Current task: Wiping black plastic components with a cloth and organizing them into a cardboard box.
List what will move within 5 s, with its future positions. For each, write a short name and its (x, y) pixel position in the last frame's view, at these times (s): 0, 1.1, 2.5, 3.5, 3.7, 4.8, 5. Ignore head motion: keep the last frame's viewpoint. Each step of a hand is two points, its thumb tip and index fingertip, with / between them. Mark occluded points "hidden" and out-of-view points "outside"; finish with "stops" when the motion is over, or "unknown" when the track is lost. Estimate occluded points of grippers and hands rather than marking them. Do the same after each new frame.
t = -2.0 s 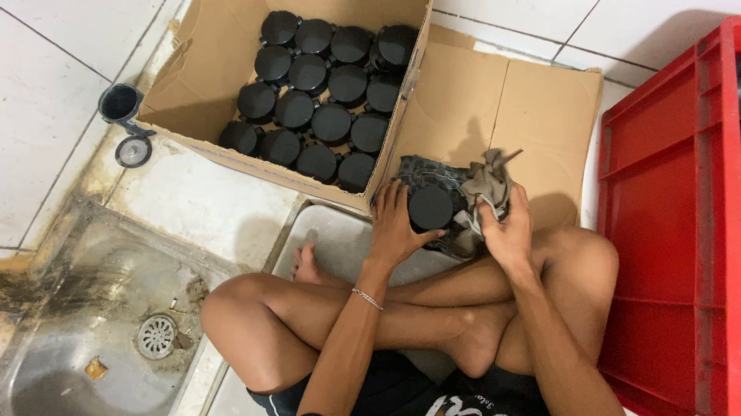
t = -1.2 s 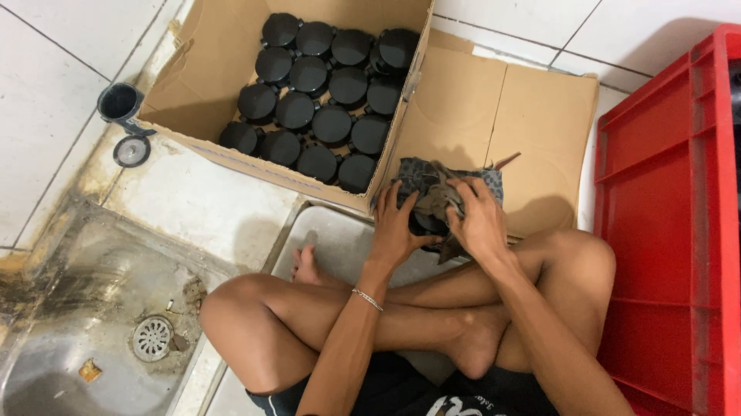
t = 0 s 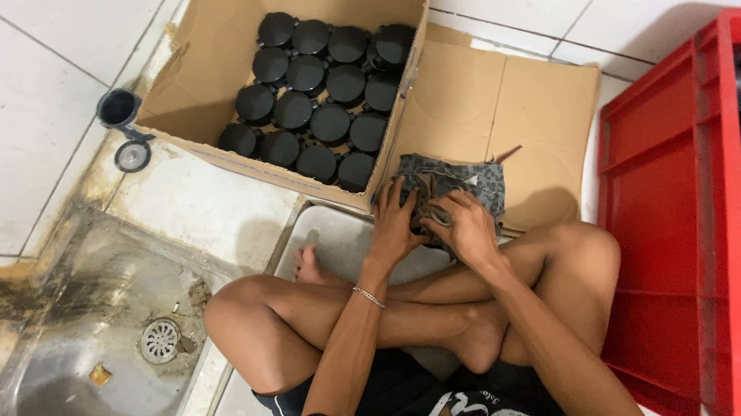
brown wiping cloth: (438, 208) (461, 206) (452, 211) (443, 186) (432, 190) (463, 196) (438, 185)
right hand: (428, 219)/(431, 203) (457, 221)/(461, 206) (447, 227)/(451, 215) (438, 198)/(448, 184) (429, 208)/(435, 194) (459, 207)/(463, 195) (436, 197)/(442, 184)

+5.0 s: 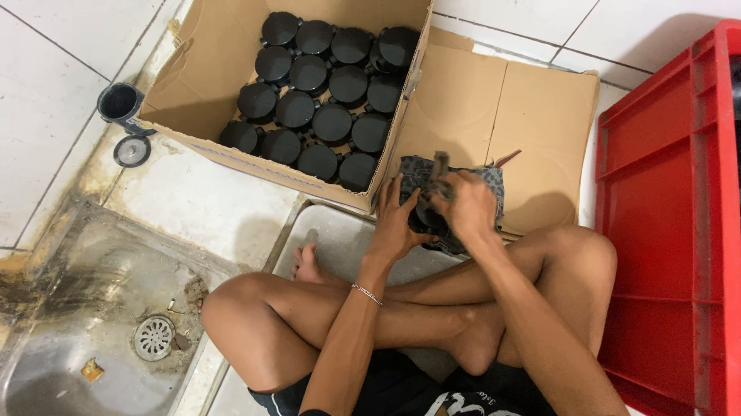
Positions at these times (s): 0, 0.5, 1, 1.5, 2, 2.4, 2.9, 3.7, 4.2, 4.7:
brown wiping cloth: (439, 185) (463, 196) (446, 214) (440, 186) (463, 196) (434, 196) (443, 189) (445, 184) (458, 203) (436, 197)
right hand: (436, 197)/(442, 184) (457, 213)/(464, 200) (436, 234)/(442, 221) (433, 202)/(440, 187) (456, 211)/(459, 196) (429, 219)/(433, 196) (433, 196)/(440, 185) (439, 195)/(446, 178) (447, 224)/(472, 187) (431, 214)/(444, 178)

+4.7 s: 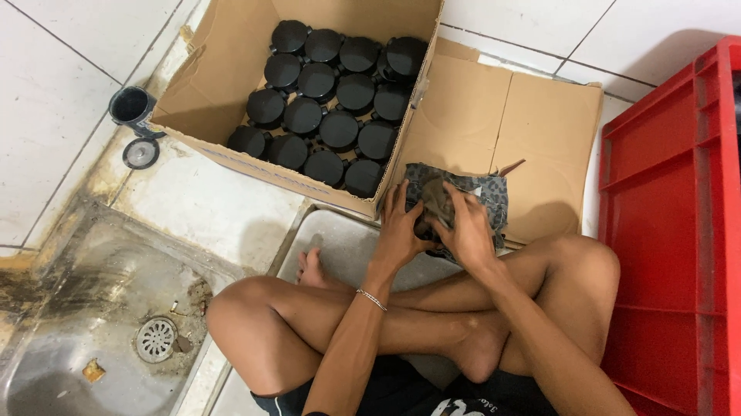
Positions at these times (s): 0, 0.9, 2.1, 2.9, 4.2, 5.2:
round black plastic component: (430, 220) (428, 224) (432, 203) (369, 50) (383, 53) (389, 58)
brown wiping cloth: (438, 201) (477, 193) (481, 226) stops
left hand: (440, 241)/(425, 202) (438, 234)/(412, 210) (423, 207)/(398, 196) (365, 50)/(344, 40) (387, 82)/(368, 72) (405, 80)/(373, 45)
right hand: (434, 219)/(447, 183) (465, 220)/(456, 204) (440, 246)/(439, 167) (385, 82)/(376, 24) (406, 68)/(403, 55) (399, 56)/(395, 49)

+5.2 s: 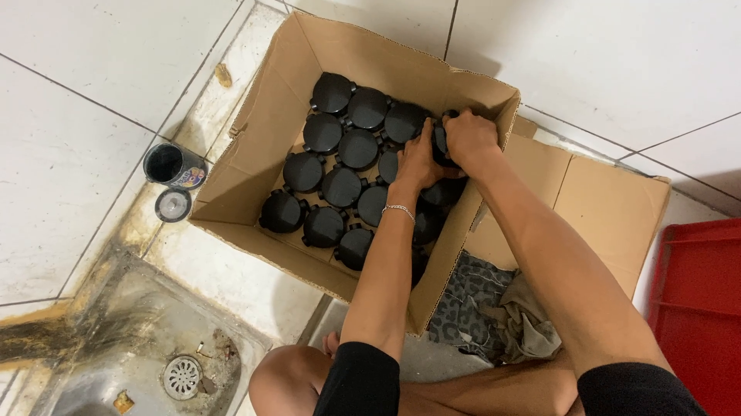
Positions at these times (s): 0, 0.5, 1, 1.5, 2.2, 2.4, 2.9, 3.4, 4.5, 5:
round black plastic component: (446, 141) (448, 137) (447, 137) (453, 136) (449, 137) (447, 139) (439, 137) (433, 132) (420, 140) (441, 141)
left hand: (462, 176)/(428, 121) (461, 173)/(425, 128) (456, 168)/(431, 130) (459, 162)/(435, 124) (456, 160)/(430, 123) (454, 161)/(427, 124) (446, 160)/(419, 122) (437, 157)/(412, 119) (416, 165)/(398, 133) (435, 165)/(429, 138)
right hand: (458, 142)/(453, 127) (466, 139)/(461, 125) (456, 150)/(458, 114) (444, 128)/(464, 128) (435, 107)/(459, 126) (438, 105)/(459, 124) (447, 111)/(465, 128) (451, 114)/(461, 114) (434, 162)/(429, 121) (458, 152)/(453, 133)

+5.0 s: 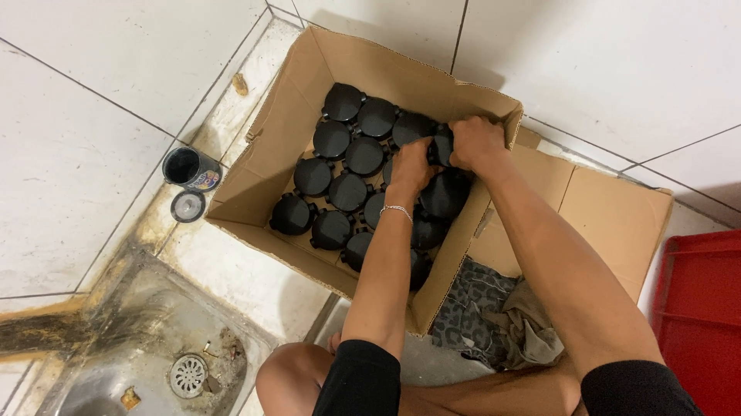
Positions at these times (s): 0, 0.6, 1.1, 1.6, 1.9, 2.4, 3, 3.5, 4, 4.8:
round black plastic component: (443, 146) (464, 160) (551, 220) stops
left hand: (437, 169)/(432, 142) (443, 179)/(442, 164) (479, 231)/(481, 218) (541, 279)/(533, 283) (580, 326)/(569, 319) outside outside outside outside outside
right hand: (461, 156)/(456, 138) (479, 165)/(482, 162) (519, 233)/(524, 230) (561, 283)/(577, 271) (601, 335)/(627, 338) outside outside outside outside outside

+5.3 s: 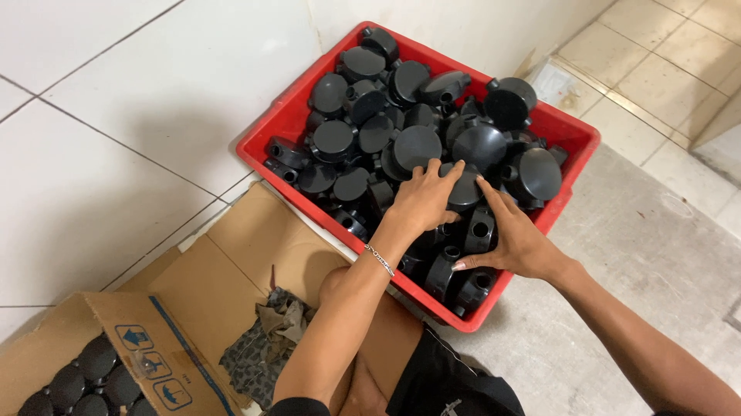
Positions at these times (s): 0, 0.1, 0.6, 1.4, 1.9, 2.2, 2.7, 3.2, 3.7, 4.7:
brown wiping cloth: (281, 324) (281, 324) (281, 324) (281, 324) (281, 324) (281, 324) (281, 324) (281, 324) (281, 324) (247, 309)
round black plastic component: (480, 229) (475, 227) (425, 208) (445, 215) (456, 225) (442, 230) (345, 248) (234, 329) (231, 357) (252, 346)
round black plastic component: (461, 186) (455, 185) (403, 175) hidden hidden hidden hidden hidden hidden hidden
left hand: (450, 215)/(458, 162) (444, 215)/(452, 162) (395, 210)/(397, 153) (423, 241)/(434, 181) (442, 254)/(444, 195) (432, 260)/(433, 202) (343, 281)/(338, 222) (250, 351)/(222, 305) (249, 370)/(214, 339) (270, 357)/(236, 343)
right hand: (457, 274)/(479, 178) (454, 271)/(473, 176) (402, 248)/(428, 172) (442, 262)/(437, 190) (463, 264)/(453, 210) (447, 270)/(437, 224) (356, 286)/(340, 244) (258, 357)/(227, 330) (246, 378)/(208, 354) (259, 311)/(249, 286)

